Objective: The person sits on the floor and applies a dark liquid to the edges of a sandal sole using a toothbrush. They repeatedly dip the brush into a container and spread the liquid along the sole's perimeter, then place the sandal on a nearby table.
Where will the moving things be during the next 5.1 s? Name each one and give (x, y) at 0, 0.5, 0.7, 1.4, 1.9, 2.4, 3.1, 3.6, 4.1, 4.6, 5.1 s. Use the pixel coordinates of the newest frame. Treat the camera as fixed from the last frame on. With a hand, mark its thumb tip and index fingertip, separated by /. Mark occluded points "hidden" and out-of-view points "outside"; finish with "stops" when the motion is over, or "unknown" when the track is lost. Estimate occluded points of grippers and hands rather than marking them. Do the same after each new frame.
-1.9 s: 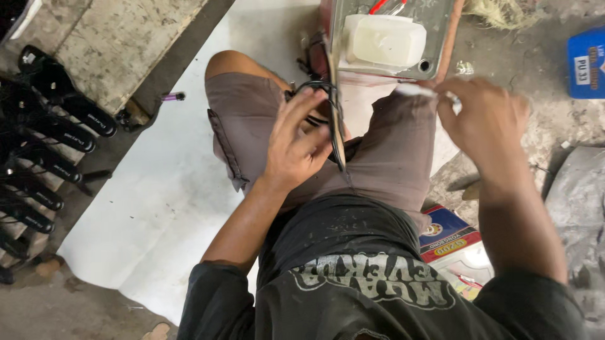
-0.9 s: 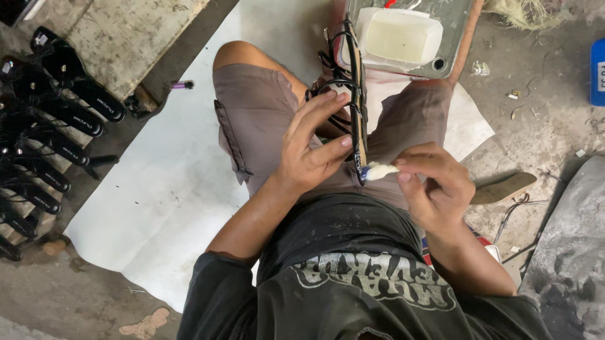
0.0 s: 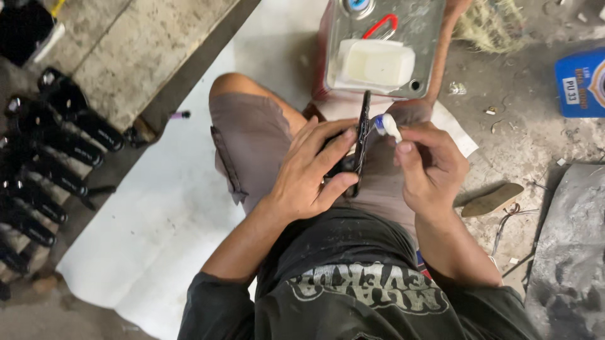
white and blue toothbrush: (397, 137) (404, 138) (411, 126) (412, 130) (399, 144) (395, 149) (395, 160) (416, 64) (417, 91) (387, 162) (396, 158)
black strappy sandal with tan sole: (360, 144) (365, 155) (366, 160) (364, 170) (354, 169) (346, 168) (341, 159) (325, 161) (330, 155) (347, 158) (345, 160)
left hand: (356, 178)/(353, 129) (354, 179)/(364, 131) (357, 182)/(369, 133) (353, 184)/(364, 128) (344, 172)/(350, 112) (333, 166)/(337, 110) (330, 162)/(332, 106) (296, 121)/(321, 132) (297, 122)/(315, 124) (329, 156)/(332, 161) (331, 164)/(339, 165)
right hand: (402, 144)/(405, 135) (407, 140)/(410, 137) (416, 135)/(420, 128) (413, 132)/(421, 126) (401, 144)/(410, 139) (400, 147)/(406, 144) (396, 161)/(403, 155) (407, 64)/(402, 56) (429, 96)/(429, 90) (388, 164)/(389, 157) (403, 158)/(403, 152)

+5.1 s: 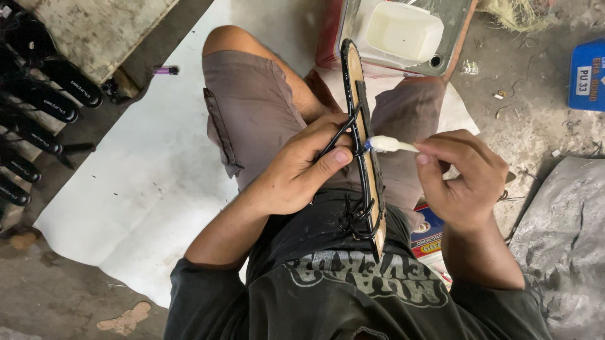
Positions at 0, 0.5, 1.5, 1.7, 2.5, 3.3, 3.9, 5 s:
white and blue toothbrush: (414, 148) (407, 176) (435, 111) (392, 172) (392, 178) (399, 175) (400, 186) (488, 35)
black strappy sandal with tan sole: (362, 149) (359, 130) (337, 142) (345, 137) (352, 134) (349, 130) (347, 128) (396, 144)
left hand: (347, 154)/(353, 153) (342, 145)/(348, 141) (323, 161)/(336, 105) (333, 172)/(341, 119) (339, 175)/(342, 120) (342, 164)/(336, 117) (339, 153)/(329, 110) (335, 152)/(341, 134)
right hand: (421, 149)/(424, 143) (410, 171)/(415, 167) (443, 117)/(439, 106) (397, 172)/(395, 162) (397, 172)/(397, 167) (403, 169)/(406, 166) (402, 180)/(405, 179) (484, 77)/(460, 87)

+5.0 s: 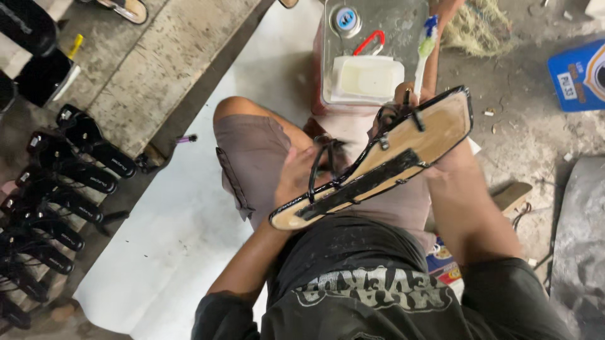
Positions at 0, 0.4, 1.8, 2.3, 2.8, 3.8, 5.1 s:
white and blue toothbrush: (421, 68) (357, 69) (456, 121) (471, 127) (464, 150) (373, 145) (391, 139)
black strappy sandal with tan sole: (378, 165) (352, 141) outside (255, 4) stops
black strappy sandal with tan sole: (95, 141) (95, 141) (95, 141) (95, 141) (93, 136) (309, 118) (316, 144)
left hand: (327, 179)/(329, 163) (306, 134)/(330, 98) outside (189, 26)/(176, 29) (146, 137)/(110, 140) (250, 147)/(256, 124) (332, 184)/(298, 149)
right hand: (427, 99)/(411, 109) (361, 114)/(361, 96) (430, 130)/(438, 126) (442, 132)/(453, 132) (435, 152)/(448, 158) (346, 172)/(362, 160) (396, 144)/(395, 130)

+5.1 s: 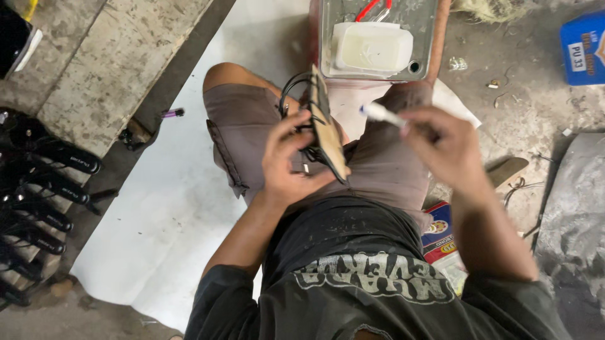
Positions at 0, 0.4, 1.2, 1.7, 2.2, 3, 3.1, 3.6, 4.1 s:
white and blue toothbrush: (402, 122) (382, 150) (382, 159) (387, 158) (387, 176) (394, 147) (393, 149) (394, 158) (395, 159)
black strappy sandal with tan sole: (323, 127) (337, 121) (342, 137) (350, 159) (344, 160) (350, 187) (347, 191) (335, 199) (334, 195)
left hand: (341, 170)/(308, 135) (354, 180)/(338, 158) (355, 192)/(337, 164) (355, 208)/(342, 164) (358, 208)/(335, 137) (349, 188)/(347, 114) (344, 184)/(345, 110) (327, 168)/(339, 101) (330, 167)/(339, 102)
right hand: (407, 127)/(406, 112) (383, 156)/(382, 144) (383, 165)/(386, 155) (386, 164)/(392, 153) (386, 176)/(391, 167) (391, 149)/(401, 140) (389, 150)/(398, 142) (394, 152)/(401, 146) (395, 156)/(403, 150)

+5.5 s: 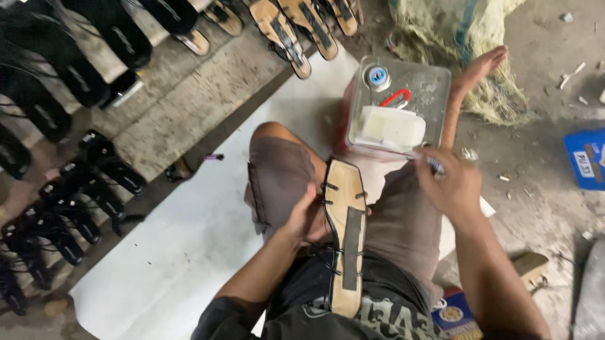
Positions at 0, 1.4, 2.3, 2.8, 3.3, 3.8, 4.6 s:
white and blue toothbrush: (418, 156) (400, 201) (399, 212) (395, 225) (391, 206) (416, 214) (431, 126)
black strappy sandal with tan sole: (346, 234) (363, 225) (367, 227) (365, 218) (357, 219) (373, 146) (344, 160)
left hand: (311, 185)/(355, 184) (345, 190)/(350, 172) (355, 200)/(359, 175) (350, 190)/(354, 169) (328, 180)/(344, 160) (295, 137)/(317, 134) (323, 167)/(352, 169)
right hand: (415, 165)/(413, 153) (404, 206)/(403, 199) (400, 211)/(404, 205) (397, 223)/(399, 217) (395, 210)/(396, 204) (387, 215)/(385, 197) (419, 129)/(417, 123)

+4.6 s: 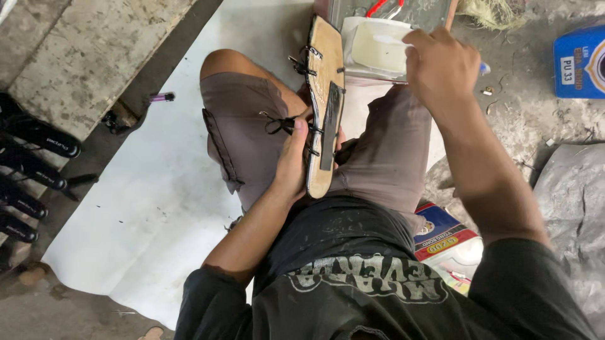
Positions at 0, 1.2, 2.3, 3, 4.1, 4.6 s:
white and blue toothbrush: (430, 49) (411, 132) (408, 131) (403, 127) (399, 107) (392, 130)
black strappy sandal with tan sole: (323, 106) (357, 118) (361, 116) (357, 117) (362, 117) (358, 106)
left hand: (298, 120)/(334, 116) (328, 131)/(358, 109) (334, 126)/(365, 105) (332, 121)/(364, 104) (327, 139)/(352, 122) (328, 140)/(352, 111)
right hand: (414, 55)/(412, 47) (414, 138)/(416, 129) (413, 139)/(413, 128) (410, 134)/(409, 127) (399, 110)/(404, 103) (392, 129)/(397, 122)

